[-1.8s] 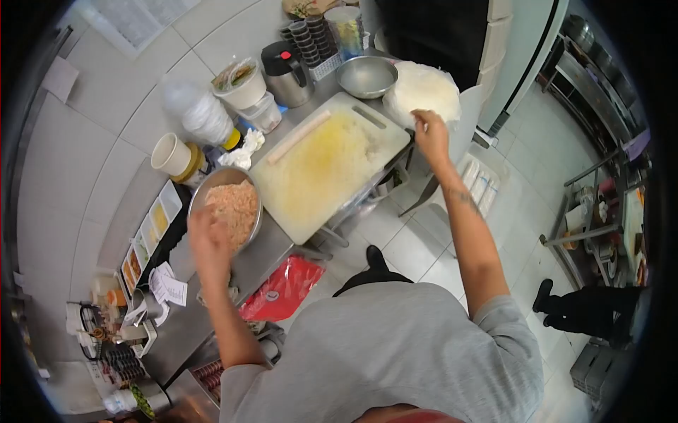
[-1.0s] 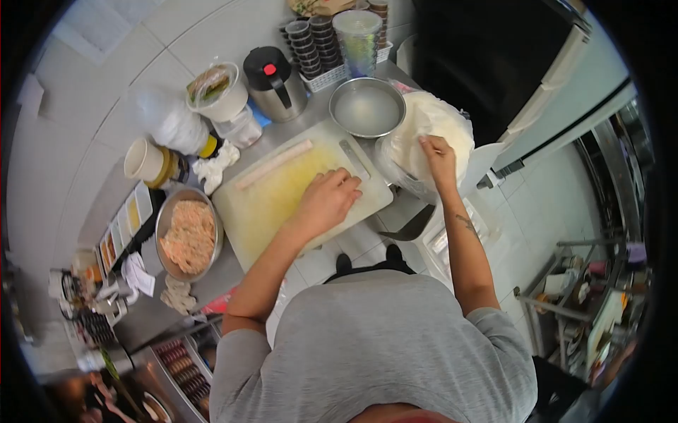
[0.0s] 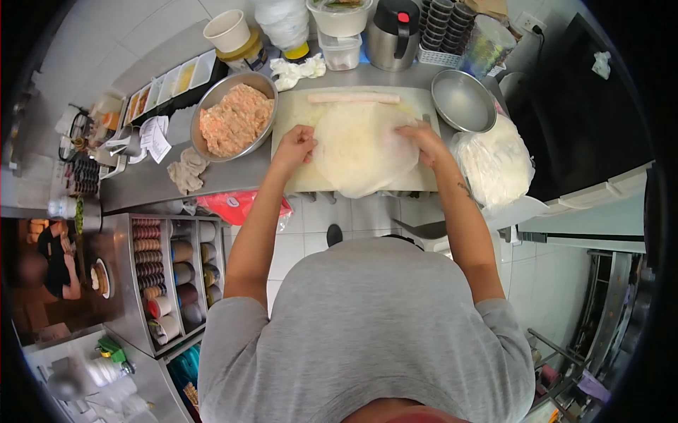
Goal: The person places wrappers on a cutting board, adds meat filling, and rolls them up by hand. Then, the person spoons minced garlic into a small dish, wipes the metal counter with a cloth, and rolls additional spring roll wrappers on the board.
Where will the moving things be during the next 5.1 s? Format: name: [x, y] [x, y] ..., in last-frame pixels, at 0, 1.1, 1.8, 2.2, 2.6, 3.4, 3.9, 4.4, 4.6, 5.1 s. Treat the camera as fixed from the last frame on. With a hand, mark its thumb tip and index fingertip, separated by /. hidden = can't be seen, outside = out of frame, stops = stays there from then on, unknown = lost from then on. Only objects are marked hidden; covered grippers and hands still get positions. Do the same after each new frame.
thin round spring roll wrapper: [362, 148] [357, 150] [343, 164] [353, 159] [365, 155] [352, 150] [362, 146] stops
left hand: [315, 139]/[316, 134] [333, 199]/[329, 198] [313, 197]/[312, 193] [301, 118]/[297, 115] [322, 133]/[315, 128] [308, 133]/[302, 134] [303, 125]/[301, 119] [467, 128]/[469, 128] [470, 110]/[472, 108] [360, 107]/[360, 104]
right hand: [395, 124]/[391, 120] [410, 183]/[403, 164] [373, 128]/[375, 119] [402, 178]/[406, 162] [406, 148]/[409, 134] [387, 118]/[386, 102] [396, 147]/[393, 134] [389, 151]/[399, 128] [386, 152]/[394, 132] [394, 151]/[398, 137]

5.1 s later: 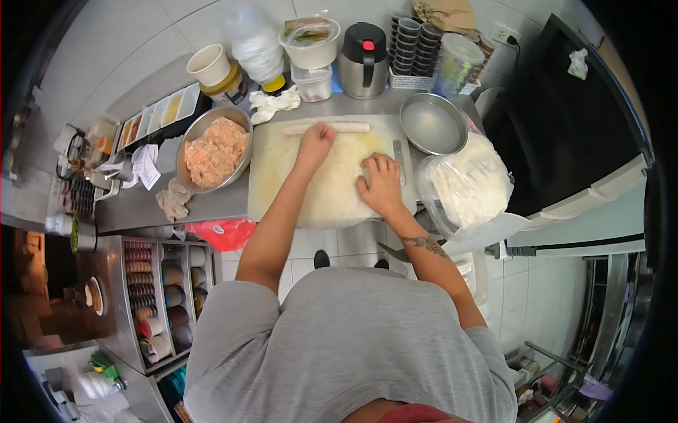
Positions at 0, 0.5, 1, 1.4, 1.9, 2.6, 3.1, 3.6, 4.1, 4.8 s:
left hand: [331, 137]/[331, 134] [293, 146]/[297, 138] [434, 147]/[436, 148] [422, 97]/[423, 95] [309, 142]/[312, 138] [341, 151]/[344, 144] [313, 173]/[317, 167] [305, 154]/[310, 150] [308, 144]/[292, 133] [258, 146]/[248, 144]
right hand: [363, 179]/[366, 165] [362, 179]/[365, 165] [355, 181]/[366, 156] [359, 180]/[367, 161] [362, 180]/[365, 165] [372, 184]/[384, 173] stops

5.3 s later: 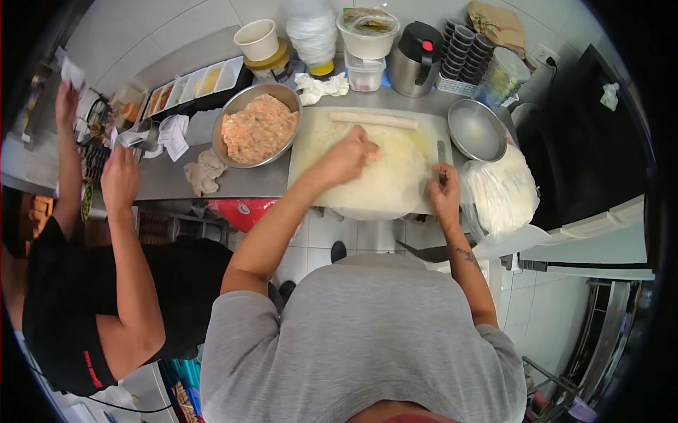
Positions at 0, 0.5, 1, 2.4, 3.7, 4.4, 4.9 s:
portion of pink meat filling: [371, 157] [378, 166] [371, 171] [364, 171] [382, 174] stops
left hand: [365, 164]/[375, 149] [368, 179]/[377, 170] [358, 179]/[369, 163] [347, 175]/[352, 165] [374, 177]/[376, 173] [389, 175]/[391, 169] [373, 184]/[375, 167]
right hand: [430, 182]/[436, 171] [384, 178]/[382, 168] [379, 183]/[377, 158] [380, 174]/[381, 162] [403, 184]/[401, 172] [408, 184]/[409, 170] [393, 187]/[392, 171]

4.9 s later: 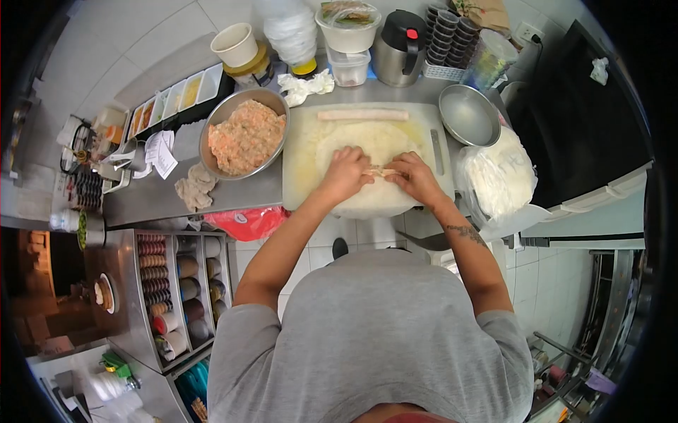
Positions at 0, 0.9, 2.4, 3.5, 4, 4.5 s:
portion of pink meat filling: [374, 171] [366, 172] [376, 171] [368, 172] stops
left hand: [370, 181]/[370, 164] [356, 180]/[357, 169] [365, 173]/[365, 170] [358, 177]/[358, 164] [338, 184]/[337, 165] [324, 176]/[325, 171]
right hand: [390, 182]/[388, 166] [374, 178]/[373, 169] [417, 176]/[412, 158] [380, 178]/[373, 163] [364, 188]/[358, 158] [338, 179]/[337, 167]

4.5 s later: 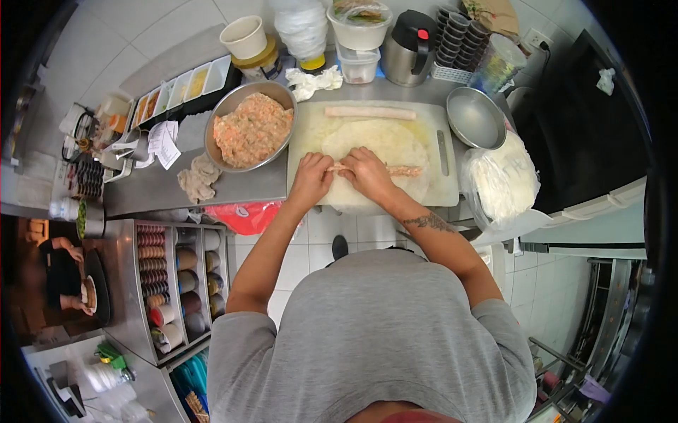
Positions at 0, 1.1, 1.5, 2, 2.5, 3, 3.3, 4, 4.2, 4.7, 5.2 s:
thin round spring roll wrapper: [374, 167] [374, 167] [374, 167] [374, 164] [373, 155] stops
left hand: [330, 171]/[331, 166] [325, 161]/[326, 159] [336, 167]/[336, 160] [338, 190]/[336, 152] [341, 171]/[344, 165] [349, 145]/[341, 143] [339, 144]/[333, 142] [335, 177]/[335, 161] [350, 173]/[356, 157] [362, 175]/[366, 161] [341, 174]/[344, 160]
right hand: [343, 175]/[342, 163] [364, 173]/[362, 157] [358, 174]/[357, 161] [382, 209]/[369, 182] [396, 185]/[396, 167] [399, 169]/[397, 148] [384, 182]/[382, 159] [372, 182]/[369, 162] [362, 177]/[362, 158] [380, 179]/[380, 164] [404, 187]/[402, 167]

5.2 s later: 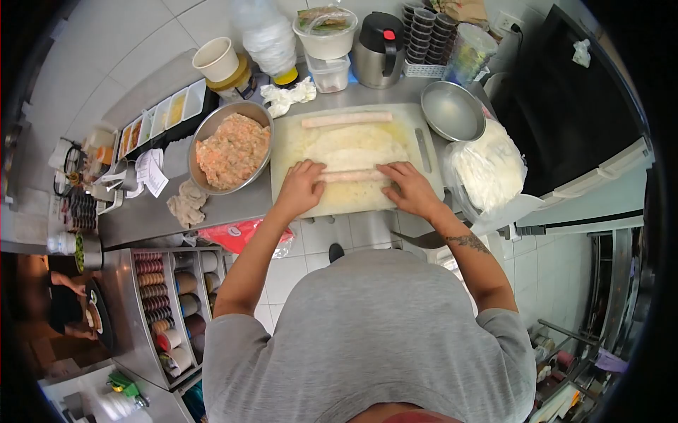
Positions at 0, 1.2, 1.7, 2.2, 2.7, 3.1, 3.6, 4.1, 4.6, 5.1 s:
left hand: [323, 185]/[324, 171] [336, 168]/[341, 166] [332, 177]/[344, 163] [339, 174]/[348, 157] [338, 165]/[346, 153] [336, 167]/[344, 151] [463, 151]/[462, 130] [398, 108]/[399, 94] [352, 162]/[360, 129] [338, 166]/[347, 150]
right hand: [387, 191]/[382, 171] [373, 178]/[363, 166] [387, 174]/[380, 158] [372, 169]/[360, 154] [373, 167]/[361, 152] [370, 167]/[359, 151] [359, 171]/[355, 154] [375, 178]/[366, 160] [372, 176]/[362, 158] [370, 163]/[358, 149]

